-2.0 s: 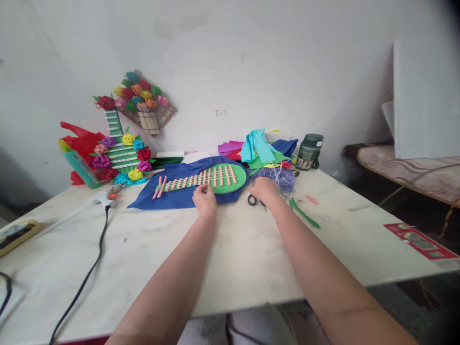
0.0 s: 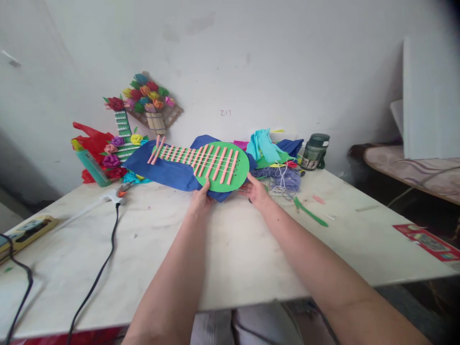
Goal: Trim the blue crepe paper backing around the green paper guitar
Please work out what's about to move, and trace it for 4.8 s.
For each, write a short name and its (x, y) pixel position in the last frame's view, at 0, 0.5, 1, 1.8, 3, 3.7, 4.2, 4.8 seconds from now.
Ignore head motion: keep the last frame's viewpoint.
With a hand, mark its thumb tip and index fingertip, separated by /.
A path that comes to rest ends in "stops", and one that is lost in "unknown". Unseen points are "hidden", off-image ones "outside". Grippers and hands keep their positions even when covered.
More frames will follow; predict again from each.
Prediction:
green paper guitar with blue crepe paper backing: (207, 163) (208, 163) (215, 161) (218, 152) (208, 158) (208, 161) (204, 162) (204, 162)
black-handled scissors: (251, 200) (251, 200) (251, 200) (251, 200) (255, 199) (253, 198) (260, 198) (264, 179)
left hand: (211, 179)/(210, 176) (211, 179)/(211, 177) (213, 178)/(216, 180) (222, 183)/(220, 179) (208, 181)/(205, 178) stops
right hand: (247, 173)/(242, 178) (248, 172)/(245, 174) (242, 179)/(244, 173) (238, 179)/(242, 176) (256, 197)/(256, 193) (253, 198)/(254, 194) (261, 196)/(259, 192) (257, 173)/(260, 179)

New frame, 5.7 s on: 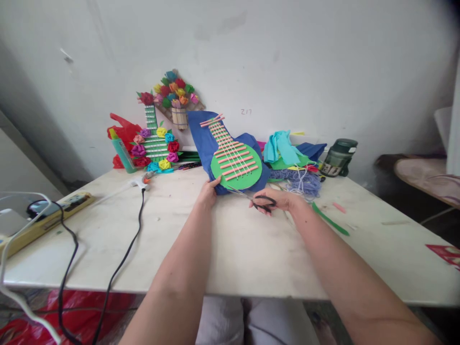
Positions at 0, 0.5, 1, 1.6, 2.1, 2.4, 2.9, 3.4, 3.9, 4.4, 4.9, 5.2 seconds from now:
green paper guitar with blue crepe paper backing: (231, 156) (233, 157) (233, 157) (235, 159) (235, 159) (234, 159) (236, 155) (241, 159) (240, 159) (238, 154) (228, 148) (228, 149)
black-handled scissors: (254, 199) (252, 199) (248, 198) (245, 198) (245, 198) (247, 201) (258, 200) (256, 201) (254, 201) (255, 206) (260, 201) (261, 191)
right hand: (251, 204)/(252, 209) (248, 204)/(249, 208) (246, 202)/(245, 207) (242, 201)/(242, 206) (241, 203)/(243, 205) (245, 208)/(246, 210) (257, 203)/(256, 208) (254, 206)/(253, 210) (253, 208)/(252, 209) (253, 212)/(254, 215) (257, 204)/(256, 210) (260, 193)/(256, 199)

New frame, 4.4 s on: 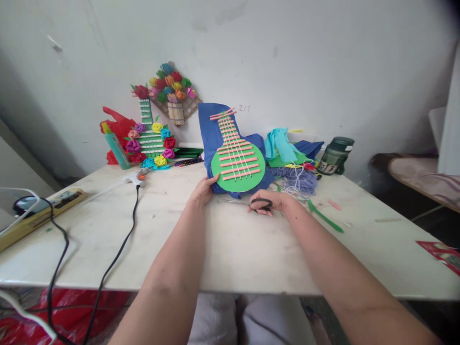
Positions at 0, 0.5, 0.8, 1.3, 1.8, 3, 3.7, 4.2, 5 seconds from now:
green paper guitar with blue crepe paper backing: (234, 151) (225, 145) (225, 146) (228, 149) (230, 148) (223, 167) (221, 159) stops
black-handled scissors: (251, 203) (255, 199) (256, 188) (254, 183) (266, 179) (272, 169) (240, 192) (241, 192) (244, 196)
left hand: (221, 176)/(222, 172) (218, 174)/(218, 169) (218, 174)/(218, 170) (222, 175)/(220, 171) (231, 174)/(228, 169) (218, 180)/(216, 172) (219, 174)/(219, 172) stops
right hand: (249, 209)/(250, 213) (253, 202)/(252, 207) (256, 191)/(252, 196) (251, 182)/(249, 188) (256, 171)/(265, 173) (264, 172)/(268, 171) (238, 201)/(239, 195) (244, 201)/(242, 193) (242, 199)/(240, 203)

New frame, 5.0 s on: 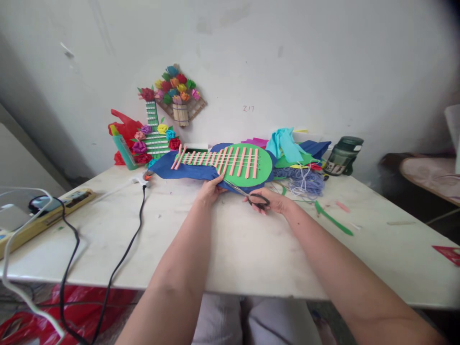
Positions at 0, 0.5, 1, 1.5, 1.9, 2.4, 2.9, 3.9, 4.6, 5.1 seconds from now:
green paper guitar with blue crepe paper backing: (226, 162) (227, 163) (229, 164) (228, 164) (227, 164) (226, 163) (223, 159) (232, 154) (238, 161) (240, 164)
black-handled scissors: (249, 196) (252, 196) (249, 195) (247, 195) (246, 195) (246, 194) (276, 172) (278, 178) (271, 181) (258, 183)
left hand: (225, 175)/(223, 169) (224, 176)/(223, 170) (226, 176)/(225, 171) (225, 176)/(225, 171) (225, 176)/(224, 171) (224, 174)/(224, 171) (221, 173)/(220, 169) (233, 174)/(231, 173) (236, 176)/(232, 173) unknown
right hand: (247, 200)/(245, 204) (249, 198)/(246, 204) (247, 196)/(244, 203) (243, 199)/(242, 204) (242, 199)/(242, 203) (242, 200)/(242, 202) (270, 168)/(271, 172) (268, 173)/(277, 172) (260, 178)/(269, 177) (248, 182)/(253, 183)

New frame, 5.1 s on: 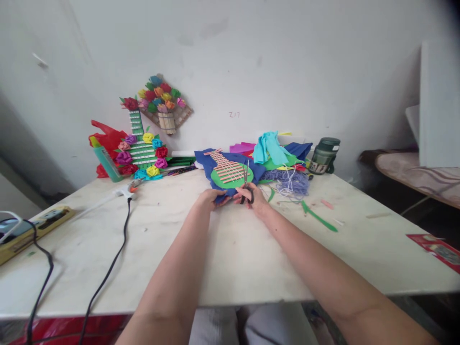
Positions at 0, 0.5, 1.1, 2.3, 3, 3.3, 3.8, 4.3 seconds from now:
black-handled scissors: (246, 188) (247, 194) (246, 206) (238, 202) (228, 199) (226, 198) (223, 198) (226, 200)
right hand: (236, 188)/(242, 188) (244, 192)/(244, 200) (245, 205)/(248, 218) (229, 197)/(236, 210) (220, 195)/(228, 206) (218, 190)/(225, 205) (214, 195)/(224, 204) (213, 198)/(224, 203)

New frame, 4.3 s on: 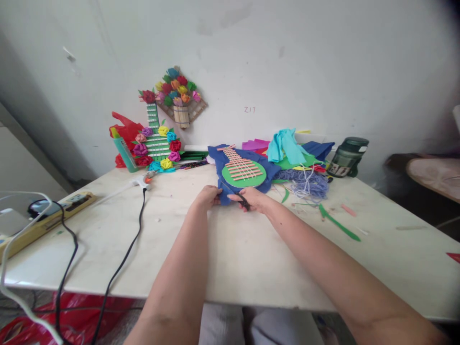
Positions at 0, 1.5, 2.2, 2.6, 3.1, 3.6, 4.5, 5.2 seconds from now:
black-handled scissors: (239, 197) (231, 194) (228, 192) (228, 193) (226, 191) (227, 191) (246, 179) (239, 188)
left hand: (223, 191)/(223, 190) (222, 189)/(220, 189) (220, 189)/(220, 190) (220, 190)/(220, 191) (220, 191)/(220, 193) (220, 192)/(217, 192) (206, 181)/(208, 177) (225, 184)/(226, 185)
right hand: (225, 194)/(236, 200) (217, 195)/(228, 189) (222, 183)/(226, 198) (221, 187)/(228, 196) (219, 183)/(226, 195) (218, 182)/(222, 193) (240, 177)/(241, 185) (240, 192)/(238, 185)

